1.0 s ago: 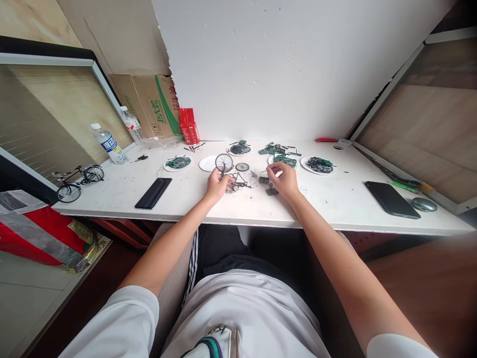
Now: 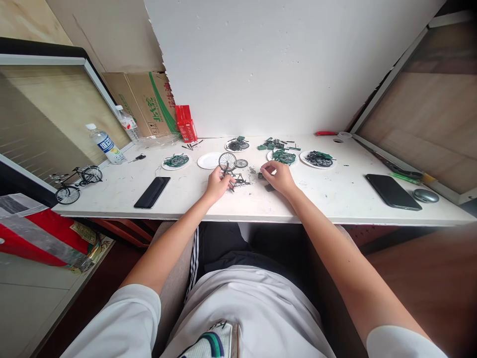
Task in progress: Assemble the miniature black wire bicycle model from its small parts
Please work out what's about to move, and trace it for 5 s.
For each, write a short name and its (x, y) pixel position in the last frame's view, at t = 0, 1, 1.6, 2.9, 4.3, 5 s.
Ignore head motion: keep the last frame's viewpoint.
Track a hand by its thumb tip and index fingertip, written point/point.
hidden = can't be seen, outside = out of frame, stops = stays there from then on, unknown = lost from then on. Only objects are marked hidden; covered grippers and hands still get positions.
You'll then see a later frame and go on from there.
partly assembled miniature black bicycle frame with wheel: (231, 173) (234, 176) (237, 180) (238, 182) stops
left hand: (230, 177)/(229, 171) (232, 180)/(232, 176) (234, 182)/(236, 178) (235, 184)/(234, 185) stops

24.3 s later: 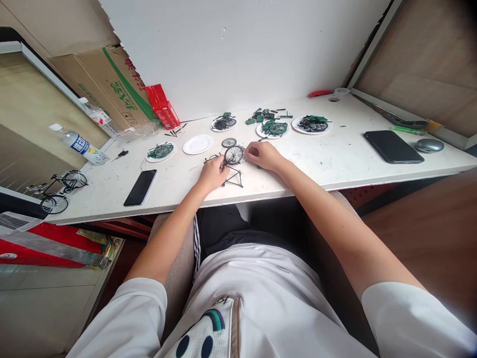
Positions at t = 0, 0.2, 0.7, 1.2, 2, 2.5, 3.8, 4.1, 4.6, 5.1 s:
small thin screwdriver: hidden hidden hidden hidden hidden (247, 152) (248, 146) (251, 136) (250, 134) (252, 132)
right hand: (246, 155)/(247, 156) (246, 156)/(247, 156) (247, 156)/(247, 156) (245, 156)/(247, 156) (246, 156)/(247, 156) (247, 156)/(247, 156) (255, 147)/(248, 149) (253, 137)/(256, 147) (240, 147)/(252, 147) (235, 152)/(251, 146)

